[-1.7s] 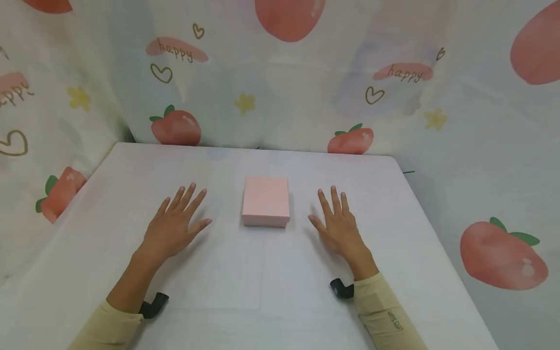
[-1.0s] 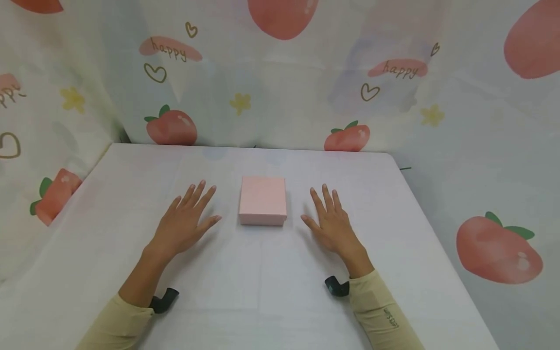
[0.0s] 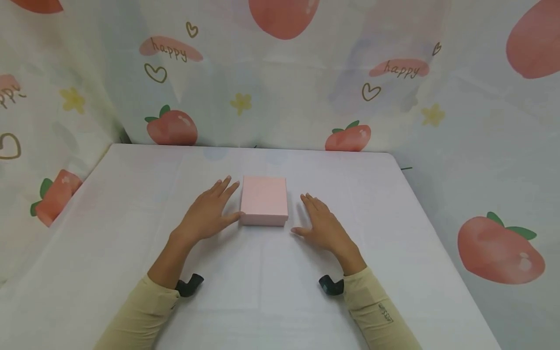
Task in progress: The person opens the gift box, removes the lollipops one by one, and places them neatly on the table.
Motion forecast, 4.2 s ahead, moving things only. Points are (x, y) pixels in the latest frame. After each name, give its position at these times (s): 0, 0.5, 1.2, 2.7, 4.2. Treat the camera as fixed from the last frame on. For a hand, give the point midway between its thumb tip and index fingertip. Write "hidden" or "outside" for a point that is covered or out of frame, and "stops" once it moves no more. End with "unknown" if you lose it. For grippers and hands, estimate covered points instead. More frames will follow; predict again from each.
left hand: (250, 198) (263, 196) (285, 194) (296, 200) (298, 206)
right hand: (307, 212) (301, 213) (302, 216) (299, 210) (292, 206)

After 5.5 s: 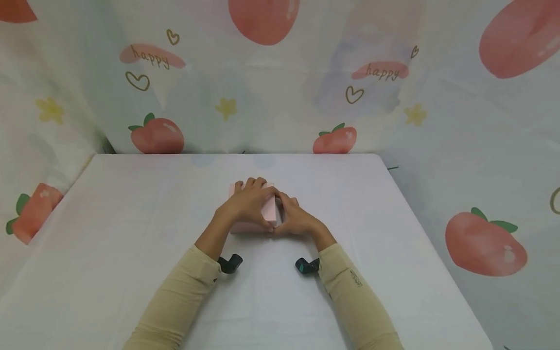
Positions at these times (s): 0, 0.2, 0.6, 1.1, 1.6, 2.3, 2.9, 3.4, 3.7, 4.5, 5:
pink gift box lid: (253, 202) (253, 202) (253, 202) (252, 202) (252, 202) (251, 201) (252, 201) (251, 200) (251, 199) (244, 190) (241, 190)
left hand: (286, 212) (287, 212) (286, 211) (286, 211) (285, 209) (285, 210) (285, 209) (285, 210) (285, 209) (276, 185) (266, 184)

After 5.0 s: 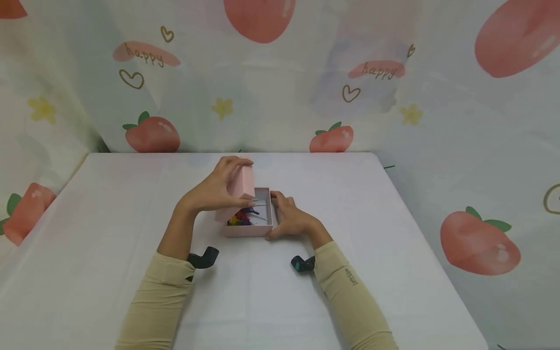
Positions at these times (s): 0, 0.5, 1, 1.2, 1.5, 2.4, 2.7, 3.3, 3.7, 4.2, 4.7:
pink gift box lid: (236, 190) (219, 189) (200, 199) (190, 202) (180, 204) (176, 213) stops
left hand: (262, 183) (241, 180) (218, 189) (201, 192) (181, 198) (173, 214) (173, 214) (182, 205) (212, 201) (240, 205) (243, 206)

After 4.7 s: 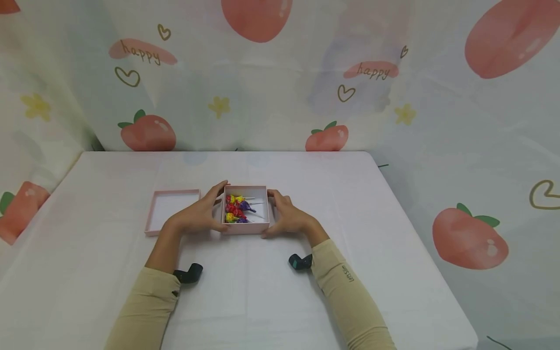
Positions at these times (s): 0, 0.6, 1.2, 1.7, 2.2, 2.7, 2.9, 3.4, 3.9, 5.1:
purple lollipop: (246, 206) (246, 206) (246, 206) (246, 206) (246, 206) (246, 206) (246, 206) (244, 204) (244, 202) (270, 184)
right hand: (272, 212) (272, 212) (272, 212) (276, 208) (276, 185) (260, 196) (257, 201) (253, 204) (254, 202) (279, 183)

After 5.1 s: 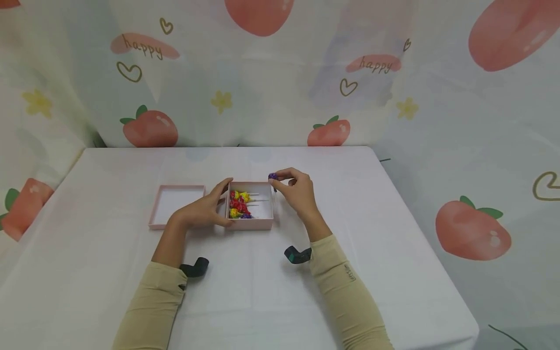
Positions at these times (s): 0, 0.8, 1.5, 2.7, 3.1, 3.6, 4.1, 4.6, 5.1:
purple lollipop: (274, 179) (298, 193) stops
right hand: (282, 178) (307, 191) stops

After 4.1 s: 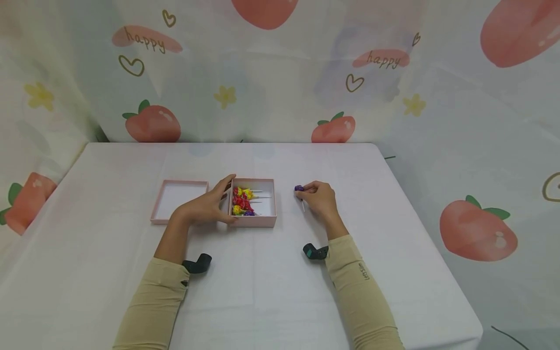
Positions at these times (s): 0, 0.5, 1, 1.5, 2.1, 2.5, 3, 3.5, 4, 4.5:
right hand: (310, 192) (310, 192) (310, 192) (312, 187) (284, 176) (264, 185) (254, 194) (257, 199) (252, 202) (251, 203)

